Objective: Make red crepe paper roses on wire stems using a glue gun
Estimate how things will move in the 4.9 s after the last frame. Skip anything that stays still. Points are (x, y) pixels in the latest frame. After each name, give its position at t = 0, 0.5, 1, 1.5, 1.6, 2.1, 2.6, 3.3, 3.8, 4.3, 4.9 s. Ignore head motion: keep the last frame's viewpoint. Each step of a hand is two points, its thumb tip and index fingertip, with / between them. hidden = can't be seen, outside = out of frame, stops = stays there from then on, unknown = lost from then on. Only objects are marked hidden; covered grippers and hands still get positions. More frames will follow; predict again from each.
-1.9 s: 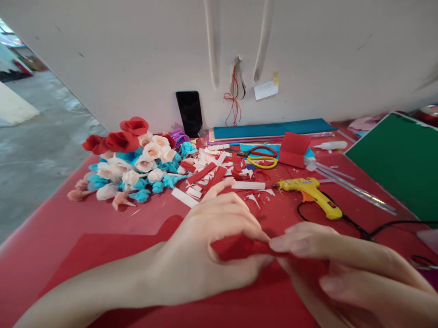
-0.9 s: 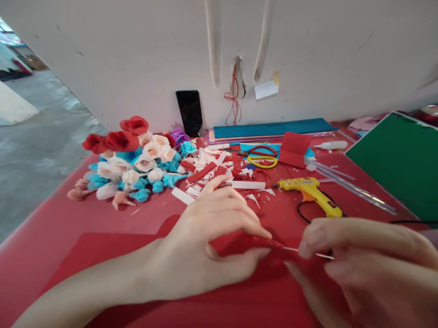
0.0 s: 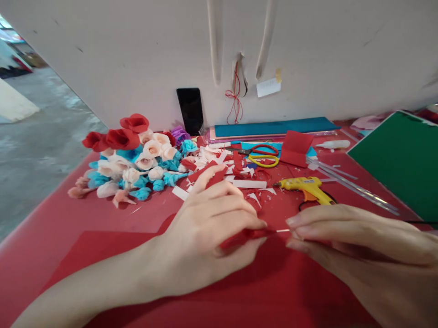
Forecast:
red crepe paper rosebud on wire stem: (245, 235) (254, 208) hidden hidden hidden hidden (242, 197) (241, 195) (242, 196) hidden hidden
left hand: (261, 230)/(263, 231) (246, 213)/(250, 211) (240, 199)/(241, 202) (241, 199)/(242, 201) (240, 199)/(242, 200) (237, 199)/(240, 200) (237, 193)/(238, 193) stops
right hand: (294, 237)/(301, 240) (284, 211)/(280, 198) (278, 212)/(280, 198) (277, 194)/(279, 201) (276, 191)/(278, 201) (271, 198)/(279, 207) (269, 197)/(267, 198) (268, 224)/(273, 216) (274, 211)/(270, 208) (273, 210)/(266, 198) (275, 213)/(268, 201)

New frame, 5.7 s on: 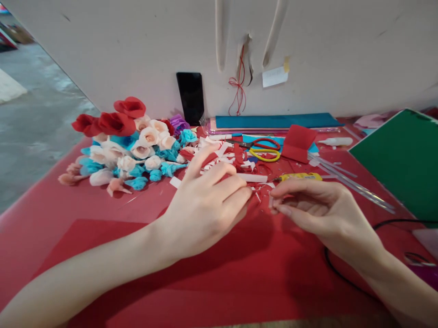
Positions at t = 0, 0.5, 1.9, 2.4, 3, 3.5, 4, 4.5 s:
red crepe paper rosebud on wire stem: hidden hidden (301, 186) (338, 162) (305, 162) (295, 174) (269, 192) (269, 191)
left hand: (244, 193)/(248, 193) (247, 193)/(249, 190) (251, 195)/(258, 173) (261, 202)/(256, 195) (255, 193)/(258, 196) (256, 198)/(257, 204) (246, 190)/(258, 186) (252, 192)/(262, 202)
right hand: (275, 206)/(274, 197) (276, 211)/(275, 197) (269, 191)/(263, 196) (283, 199)/(276, 212) (285, 190)/(270, 206) (281, 207)/(271, 234) (254, 225)/(244, 250) (252, 227)/(245, 248)

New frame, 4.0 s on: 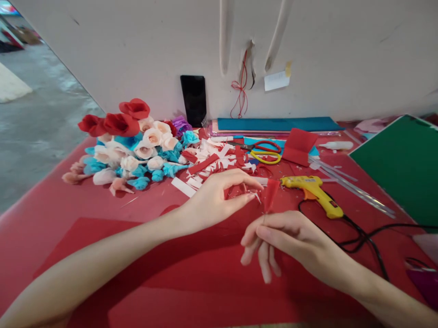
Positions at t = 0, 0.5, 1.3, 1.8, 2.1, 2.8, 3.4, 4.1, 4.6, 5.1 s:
red crepe paper rosebud on wire stem: (270, 194) (271, 192) (272, 192) (271, 191) (272, 191) (273, 190) (272, 191) (271, 191) (271, 190) (276, 184)
left hand: (248, 192)/(260, 188) (254, 194)/(263, 204) (260, 200)/(258, 206) (263, 204)/(256, 209) (255, 199)/(254, 208) (272, 219)/(261, 203) (258, 198)/(261, 205) (251, 209)/(253, 224) (260, 202)/(260, 207) (249, 198)/(243, 199)
right hand: (256, 226)/(245, 250) (254, 228)/(247, 249) (256, 225)/(252, 249) (251, 227)/(250, 252) (253, 224)/(249, 245) (255, 228)/(252, 250) (257, 224)/(249, 247) (257, 226)/(245, 248) (255, 227)/(246, 245) (256, 216)/(247, 230)

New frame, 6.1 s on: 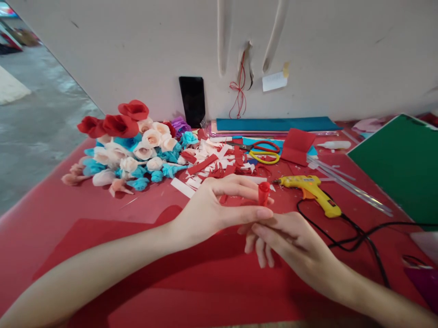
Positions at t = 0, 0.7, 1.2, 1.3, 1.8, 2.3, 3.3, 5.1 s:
red crepe paper rosebud on wire stem: (264, 194) (260, 190) (269, 187) (269, 187) (276, 184) (278, 182) (269, 226) hidden
left hand: (271, 213)/(270, 213) (263, 203)/(265, 208) (268, 211)/(265, 214) (268, 210)/(264, 214) (263, 199)/(262, 204) (233, 187)/(252, 175) (264, 213)/(273, 214) (235, 224)/(235, 229)
right hand: (253, 226)/(245, 244) (253, 225)/(238, 242) (259, 219)/(241, 234) (258, 220)/(243, 236) (259, 215)/(250, 237) (260, 210)/(247, 226) (264, 212)/(252, 209) unknown

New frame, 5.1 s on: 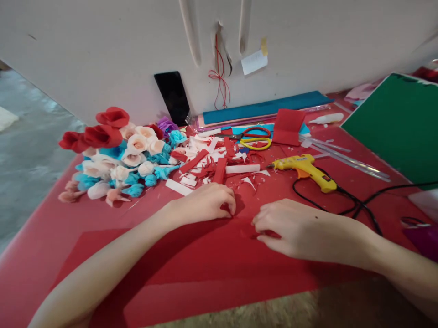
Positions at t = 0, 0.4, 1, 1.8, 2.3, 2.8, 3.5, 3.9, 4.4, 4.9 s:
red crepe paper rosebud on wire stem: hidden hidden hidden hidden hidden hidden (257, 175) (256, 175) (255, 193) (260, 200)
red crepe paper petal: hidden hidden (237, 204) (237, 204) (238, 205) (240, 201) (246, 179) (239, 179) (247, 189) (253, 196)
left hand: (231, 214)/(233, 218) (229, 215)/(231, 213) (229, 216)/(230, 212) (231, 216)/(230, 218) (231, 208)/(235, 214) (234, 194)/(238, 195) (244, 186)/(251, 172) (236, 180)/(240, 176) (246, 196)/(257, 189) (247, 202)/(265, 199)

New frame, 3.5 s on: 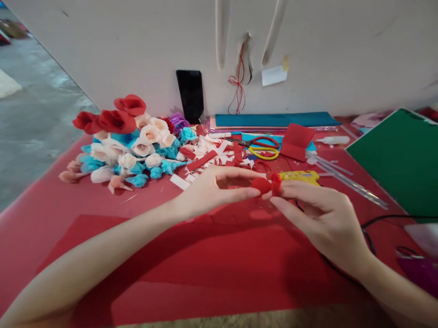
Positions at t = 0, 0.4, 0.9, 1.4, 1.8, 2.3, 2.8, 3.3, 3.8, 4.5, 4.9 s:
red crepe paper rosebud on wire stem: (276, 184) (274, 184) (273, 202) (277, 209) (274, 205) (263, 194) (271, 208) hidden hidden hidden (258, 208)
red crepe paper petal: (261, 186) (256, 185) (264, 196) (269, 205) (265, 203) (271, 196) (265, 206) hidden hidden hidden hidden
left hand: (260, 193)/(267, 180) (253, 186)/(258, 183) (265, 203)/(278, 199) (265, 210)/(286, 209) (270, 217)/(283, 209) (265, 208)/(276, 199) (269, 215)/(280, 209) (267, 219)/(280, 216) (271, 242)/(277, 223) (241, 169)/(233, 184) (235, 180)/(230, 185)
right hand: (272, 197)/(269, 202) (275, 197)/(271, 199) (274, 203)/(274, 209) (274, 207)/(276, 216) (276, 208)/(275, 215) (263, 213)/(270, 196) (272, 214)/(276, 216) (259, 247)/(250, 248) (258, 251)/(251, 258) (252, 240)/(237, 224) (271, 204)/(261, 206)

